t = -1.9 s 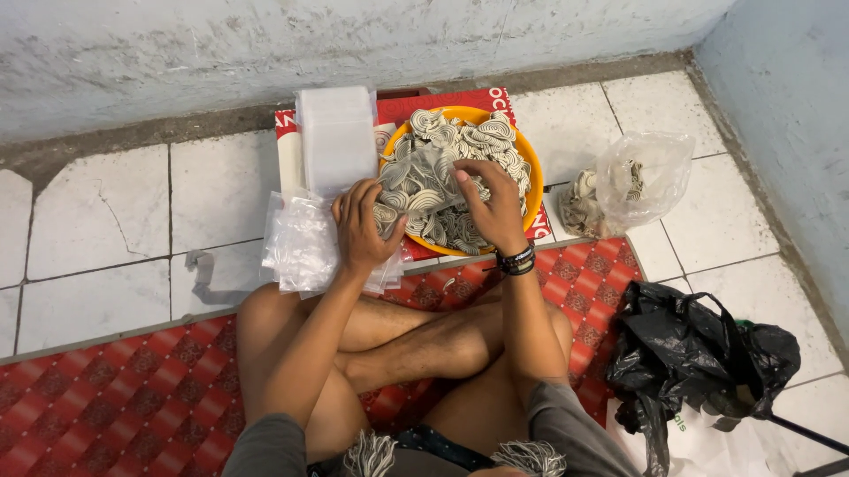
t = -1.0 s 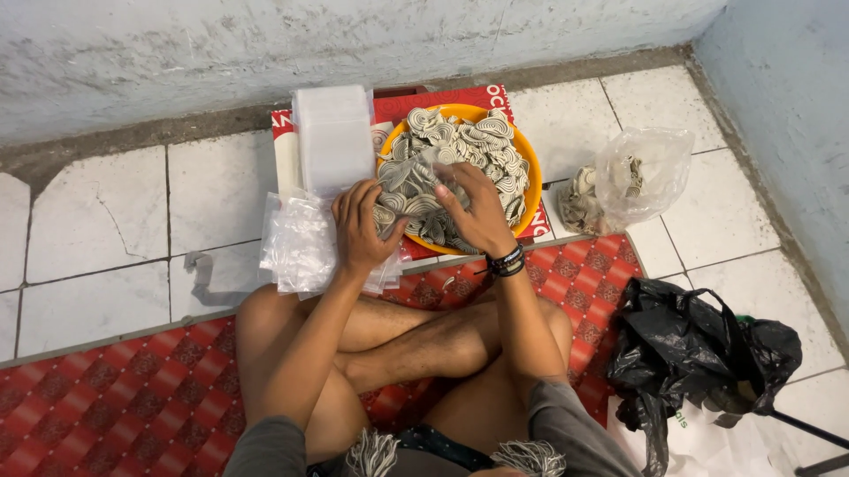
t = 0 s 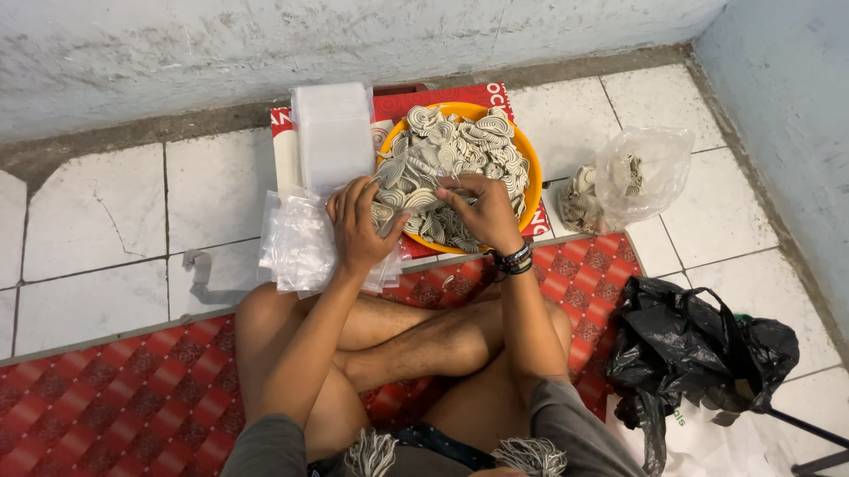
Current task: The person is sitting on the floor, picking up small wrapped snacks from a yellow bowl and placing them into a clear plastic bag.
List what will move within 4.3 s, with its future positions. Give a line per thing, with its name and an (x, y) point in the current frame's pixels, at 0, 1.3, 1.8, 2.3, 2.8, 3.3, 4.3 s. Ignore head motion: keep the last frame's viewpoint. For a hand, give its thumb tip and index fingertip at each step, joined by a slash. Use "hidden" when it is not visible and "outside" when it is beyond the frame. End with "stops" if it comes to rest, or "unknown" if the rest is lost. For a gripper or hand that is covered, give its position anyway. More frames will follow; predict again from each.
small clear zip bag of spiral snacks: (407, 193) (408, 217) (405, 221) (420, 200) (416, 207) (418, 211) (424, 219)
left hand: (409, 214)/(378, 183) (436, 154)/(434, 140) (430, 147)/(430, 149) (431, 140)/(432, 132) (445, 182)/(433, 154) (447, 187)/(439, 169) (463, 208)/(455, 189)
right hand: (442, 194)/(439, 188) (464, 181)/(452, 194) (447, 195)/(447, 187) (453, 185)/(462, 190) (460, 187)/(480, 172) (464, 193)/(494, 182) (458, 206)/(479, 187)

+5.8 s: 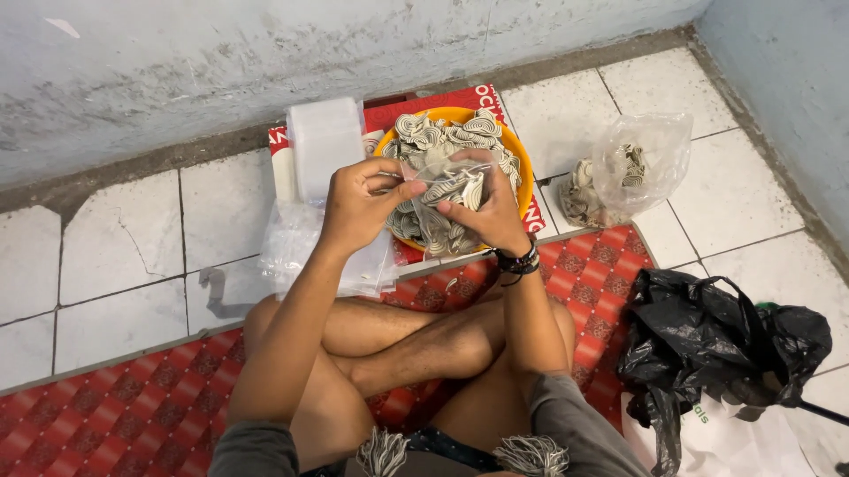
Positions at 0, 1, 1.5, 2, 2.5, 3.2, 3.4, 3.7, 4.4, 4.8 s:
small clear zip bag of spiral snacks: (442, 205) (442, 208) (442, 207) (441, 210) (443, 213) (443, 218) (443, 219) (442, 218) (432, 242) (432, 247)
left hand: (424, 186)/(412, 174) (427, 191)/(421, 189) (434, 206)/(416, 176) (424, 203)/(419, 172) (432, 210)/(433, 195) (439, 212)/(440, 205) (437, 211)/(439, 209) (433, 207)/(433, 206) (426, 204)/(427, 207) (428, 211)/(432, 208)
right hand: (436, 208)/(454, 154) (431, 216)/(446, 176) (427, 220)/(444, 180) (422, 227)/(436, 187) (425, 228)/(436, 193) (423, 230)/(437, 201) (422, 231)/(436, 201) (415, 231)/(428, 197) (428, 216)/(432, 208) (432, 222)/(432, 215)

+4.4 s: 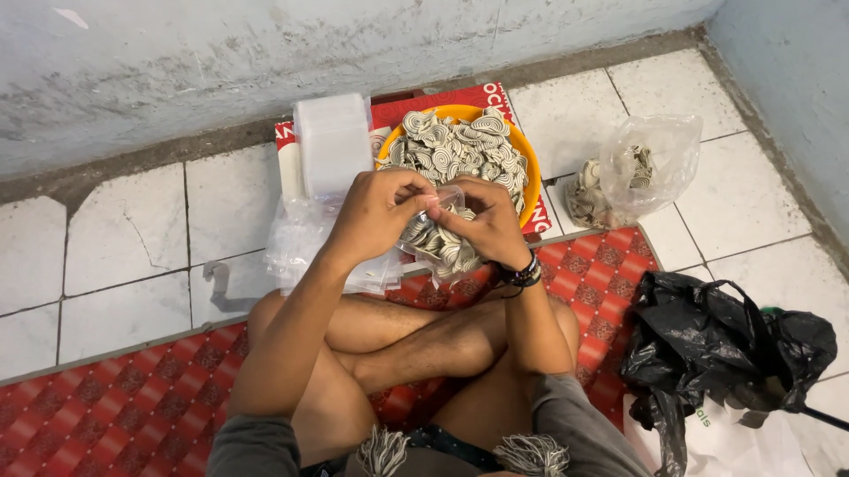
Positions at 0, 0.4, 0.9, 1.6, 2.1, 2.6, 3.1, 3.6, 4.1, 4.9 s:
small clear zip bag of spiral snacks: (436, 238) (437, 244) (443, 237) (419, 238) (408, 237) (386, 240) (393, 241) (396, 241) (398, 240) (413, 239)
left hand: (432, 201)/(432, 204) (434, 207)/(438, 204) (423, 224)/(415, 204) (419, 222)/(421, 221) (427, 219)/(426, 221) (431, 225)/(432, 226) (435, 225)/(435, 221) (428, 221)/(431, 214) (427, 213)/(426, 206) (448, 207)/(442, 198)
right hand: (433, 212)/(438, 204) (437, 219)/(437, 211) (448, 204)/(454, 193) (441, 229)/(435, 216) (431, 233)/(433, 224) (426, 241)/(436, 240) (429, 244)/(441, 245) (428, 244)/(439, 243) (429, 241)/(439, 239) (447, 234)/(456, 234)

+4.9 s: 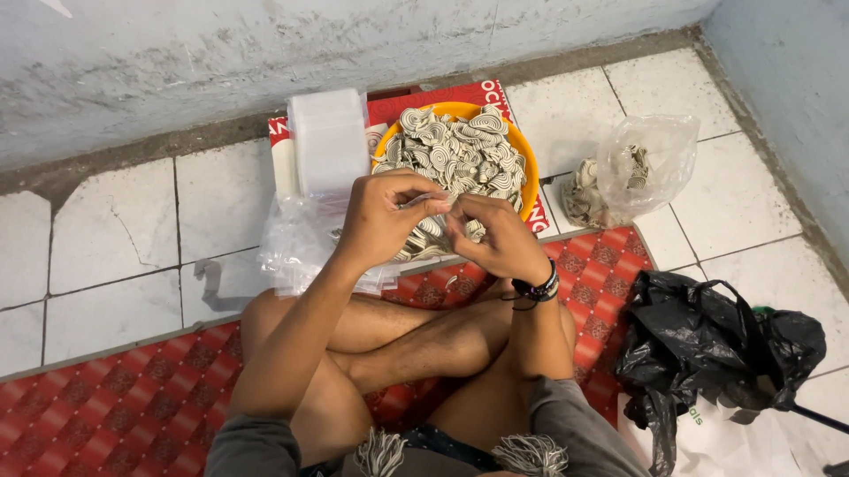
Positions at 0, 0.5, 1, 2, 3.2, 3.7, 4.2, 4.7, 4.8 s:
left hand: (449, 205)/(443, 196) (457, 218)/(445, 197) (435, 222)/(439, 202) (425, 201)/(421, 190) (434, 206)/(432, 202) (437, 208)/(439, 200) (434, 203)/(435, 197) stops

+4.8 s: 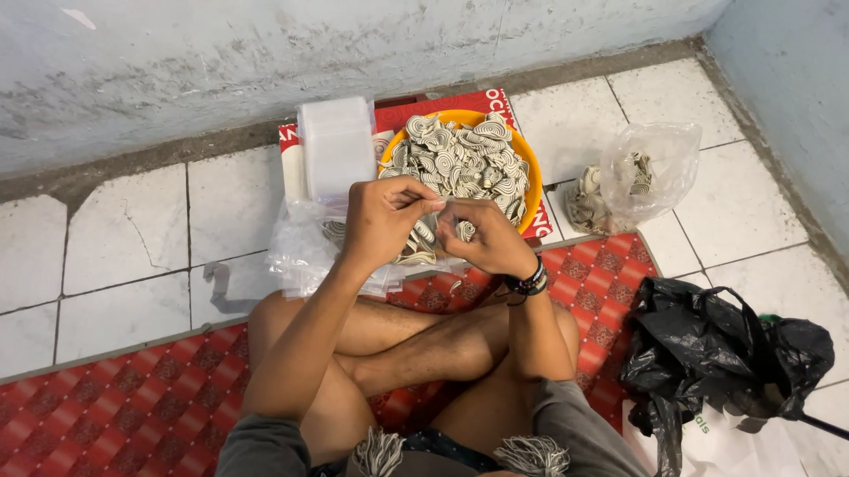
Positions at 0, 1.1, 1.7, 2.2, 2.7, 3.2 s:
small clear zip bag of spiral snacks: (405, 237) (402, 238) (399, 230) (397, 225) (399, 219) (448, 255)
left hand: (438, 203)/(436, 197) (437, 202)/(433, 197) (427, 187)/(421, 182) (417, 178)/(409, 174) (410, 169)/(394, 166) (429, 230)/(427, 202)
right hand: (436, 232)/(445, 236) (437, 229)/(444, 237) (437, 234)/(447, 233) (439, 229)/(449, 232) (442, 224)/(450, 227) (449, 211)/(450, 216)

